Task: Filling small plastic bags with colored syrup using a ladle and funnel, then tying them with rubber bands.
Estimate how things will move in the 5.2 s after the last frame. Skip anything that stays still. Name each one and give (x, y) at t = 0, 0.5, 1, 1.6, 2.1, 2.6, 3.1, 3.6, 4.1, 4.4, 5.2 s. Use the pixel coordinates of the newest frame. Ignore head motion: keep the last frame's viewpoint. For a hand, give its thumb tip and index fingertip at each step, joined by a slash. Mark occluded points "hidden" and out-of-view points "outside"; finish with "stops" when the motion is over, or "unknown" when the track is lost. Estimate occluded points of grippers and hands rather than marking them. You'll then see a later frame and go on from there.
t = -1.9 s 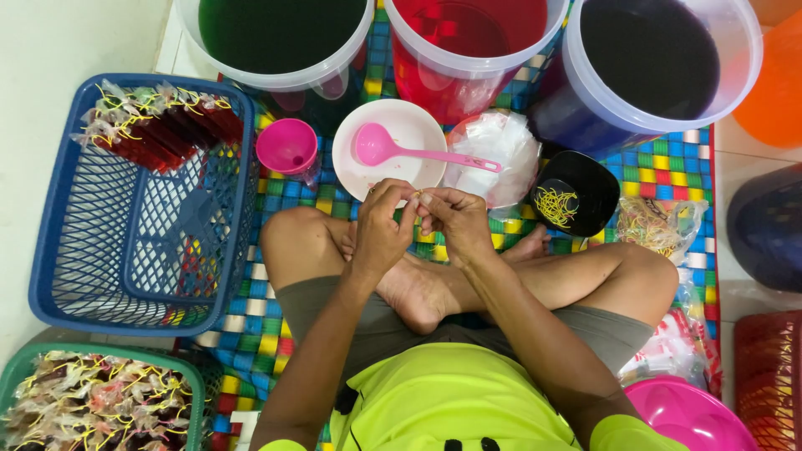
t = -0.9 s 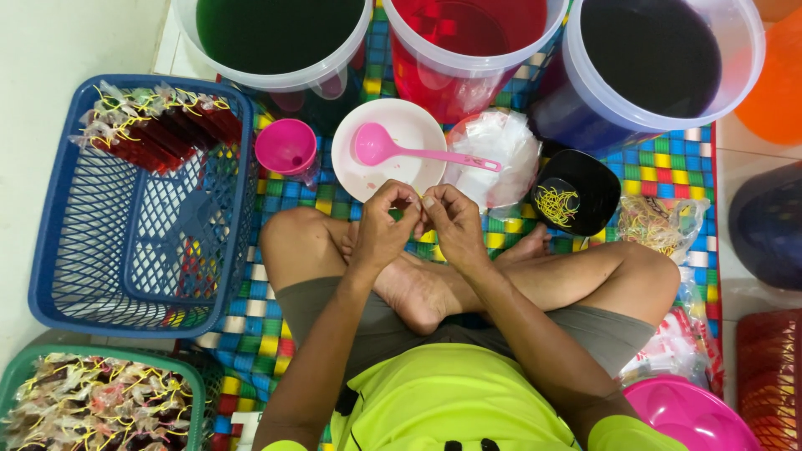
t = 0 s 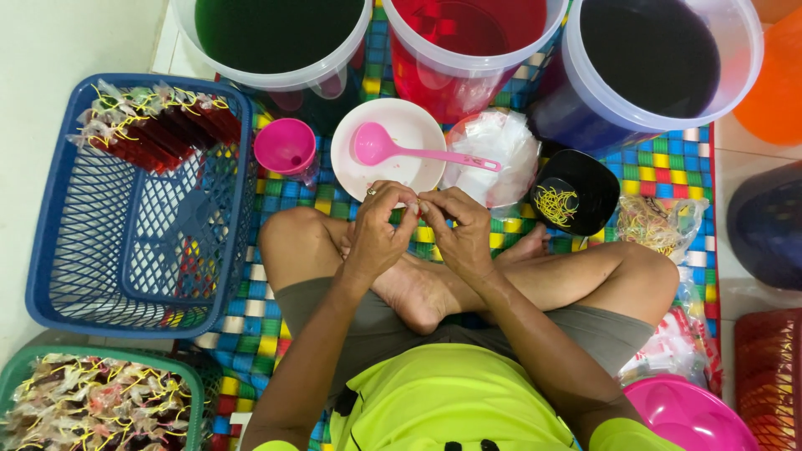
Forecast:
left hand: (413, 203)/(415, 207) (411, 208)/(412, 209) (411, 205)/(414, 201) (406, 214)/(407, 210) (405, 213)/(406, 206) (413, 210)/(418, 208) (416, 214)/(421, 207) (416, 207)/(418, 203) (421, 208)/(421, 198) (414, 203)/(419, 201) (397, 187)/(404, 183)
right hand: (423, 202)/(420, 192) (425, 214)/(420, 214) (437, 203)/(429, 200) (430, 207)/(426, 204) (430, 212)/(425, 207) (429, 210)/(425, 207) (430, 212)/(423, 207) (430, 207)/(425, 200) (431, 206)/(425, 200) (431, 208)/(426, 202) (429, 207)/(427, 206)

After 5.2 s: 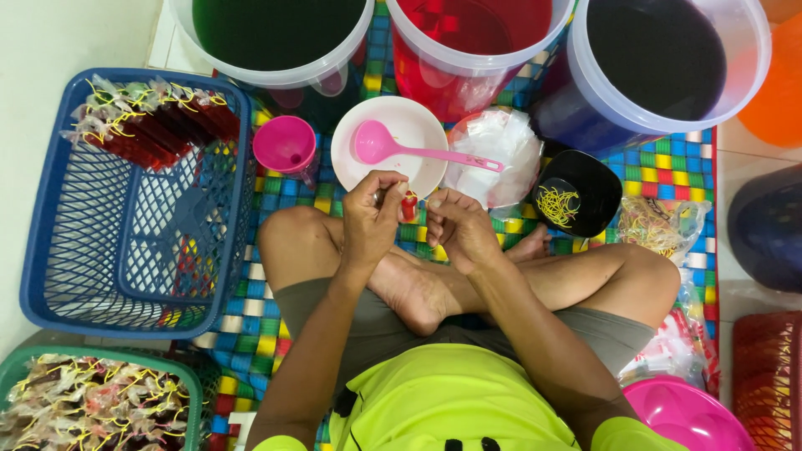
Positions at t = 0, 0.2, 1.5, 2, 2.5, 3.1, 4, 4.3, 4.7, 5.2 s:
small bag of red syrup with yellow tie: (409, 205) (411, 202) (389, 211) (398, 200) (307, 190) (118, 135) (110, 108) (106, 110) (117, 103) hidden
left hand: (402, 183)/(409, 179) (396, 176)/(401, 175) (366, 171)/(370, 170) (395, 203)/(397, 199) (348, 198)/(330, 180) (205, 146)/(179, 134) (165, 130)/(150, 132) (165, 130)/(149, 133) (168, 128)/(150, 131) (141, 125)/(130, 129)
right hand: (433, 204)/(431, 203) (425, 212)/(423, 214) (408, 236)/(406, 242) (411, 207)/(410, 208) (329, 173)/(328, 176) (151, 101)/(154, 107) (127, 92)/(126, 93) (122, 98)/(124, 96) (140, 116)/(131, 111) (261, 143)/(251, 139)

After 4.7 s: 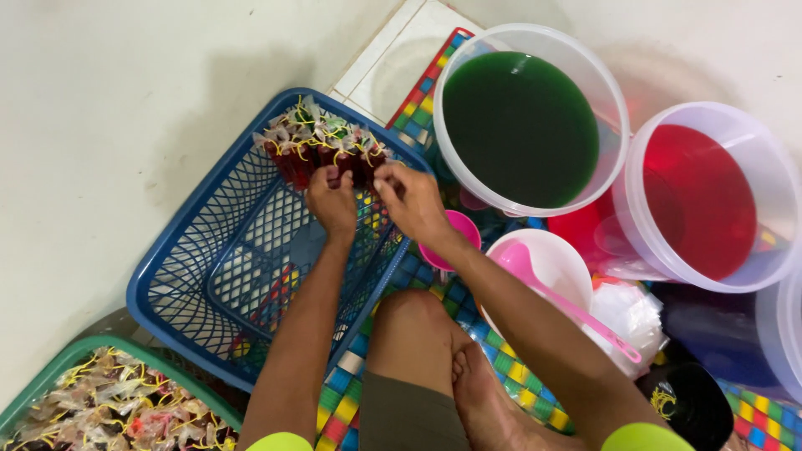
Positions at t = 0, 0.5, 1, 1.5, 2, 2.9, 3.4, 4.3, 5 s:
empty clear plastic bag: hidden hidden hidden hidden hidden (733, 388) outside outside outside
left hand: (353, 174)/(338, 172) (350, 176)/(339, 175) (579, 358)/(585, 362) (634, 398)/(628, 399) (617, 383)/(610, 389) (638, 391)/(631, 396) (738, 427)/(723, 429) (761, 423)/(765, 426) outside
right hand: (376, 186)/(371, 178) (480, 270)/(474, 261) (616, 361)/(610, 358) (707, 409)/(699, 404) (639, 361)/(647, 364) (742, 399)/(737, 389) outside outside/(682, 434) (696, 449)/(688, 450)

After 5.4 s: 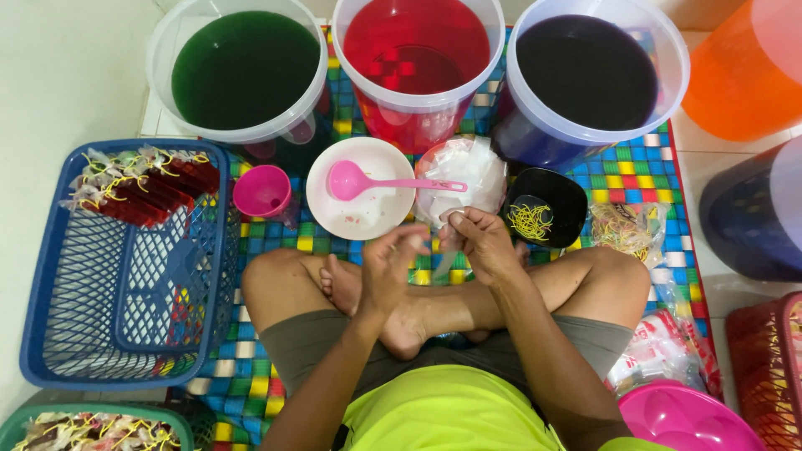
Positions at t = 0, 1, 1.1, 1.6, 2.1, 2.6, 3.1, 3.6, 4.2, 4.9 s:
empty clear plastic bag: (446, 248) (421, 244) (421, 243) (412, 248) (421, 234) (413, 246) (409, 252) (423, 263) (422, 240) (421, 232)
left hand: (422, 239)/(431, 230) (421, 210)/(420, 209) (424, 209)/(422, 208) (427, 221)/(423, 217) (428, 227)/(423, 224) (424, 227)/(421, 223) (420, 225)/(418, 221) (421, 224)/(421, 220) (418, 226)/(411, 224) (421, 230)/(420, 226)
right hand: (448, 215)/(446, 219) (422, 235)/(413, 238) (421, 238)/(414, 239) (443, 220)/(441, 198) (432, 221)/(426, 217) (433, 213)/(429, 200) (433, 216)/(429, 204) (429, 223)/(423, 211) (430, 222)/(427, 204) (426, 228)/(420, 221)

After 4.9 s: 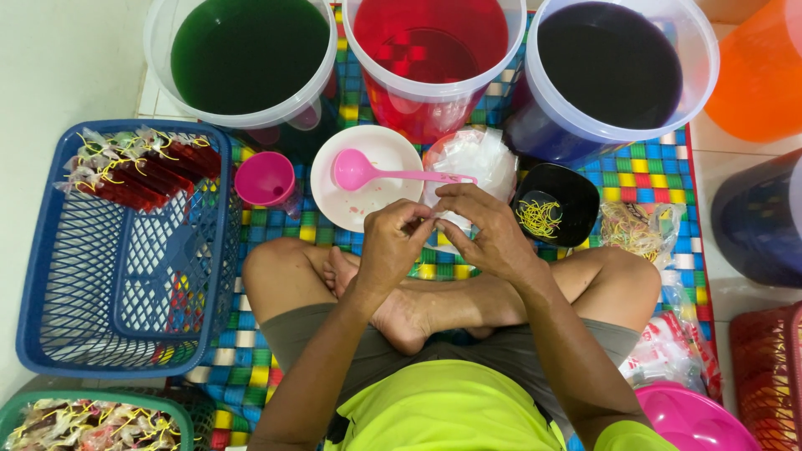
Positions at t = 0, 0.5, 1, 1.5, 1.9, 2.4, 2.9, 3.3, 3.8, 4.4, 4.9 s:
empty clear plastic bag: (435, 222) (436, 226) (431, 225) (425, 224) (417, 226) (417, 225) (408, 243) (389, 235) (376, 241) (352, 235) (296, 236)
left hand: (434, 220)/(433, 216) (435, 232)/(436, 212) (434, 232)/(433, 214) (421, 229)/(424, 219) (416, 233)/(417, 220) (418, 229)/(419, 217) (409, 223)/(406, 215) (391, 209)/(386, 203) (374, 216)/(370, 211) (341, 222)/(335, 218) (300, 227)/(292, 227)
right hand: (441, 219)/(436, 211) (443, 219)/(440, 219) (435, 218)/(432, 220) (424, 221)/(422, 213) (418, 218)/(417, 217) (417, 218)/(417, 216) (421, 216)/(421, 196) (422, 215)/(420, 200) (415, 217)/(413, 205) (396, 220)/(393, 209) (339, 204)/(336, 193)

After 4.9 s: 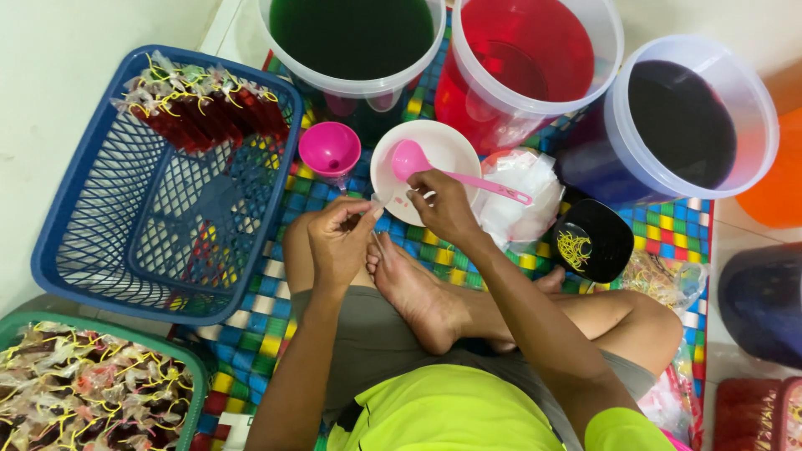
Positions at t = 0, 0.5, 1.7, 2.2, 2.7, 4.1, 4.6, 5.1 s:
empty clear plastic bag: (377, 215) (348, 202) (304, 193) (303, 191) (310, 190) (337, 213) (348, 202) (367, 200)
pink plastic funnel: (330, 149) (330, 149) (330, 149) (326, 146) (335, 127) (368, 132) (377, 143) (400, 148)
left hand: (382, 208)/(376, 206) (349, 201)/(344, 197) (299, 176)/(291, 174) (298, 172)/(290, 169) (309, 174)/(300, 170) (347, 190)/(339, 180) (366, 195)/(349, 174) (384, 183)/(378, 179)
right hand: (410, 195)/(410, 184) (361, 169)/(355, 157) (333, 169)/(341, 141) (345, 180)/(345, 157) (352, 155)/(353, 145) (400, 172)/(398, 162) (406, 181)/(404, 168) (426, 187)/(426, 175)

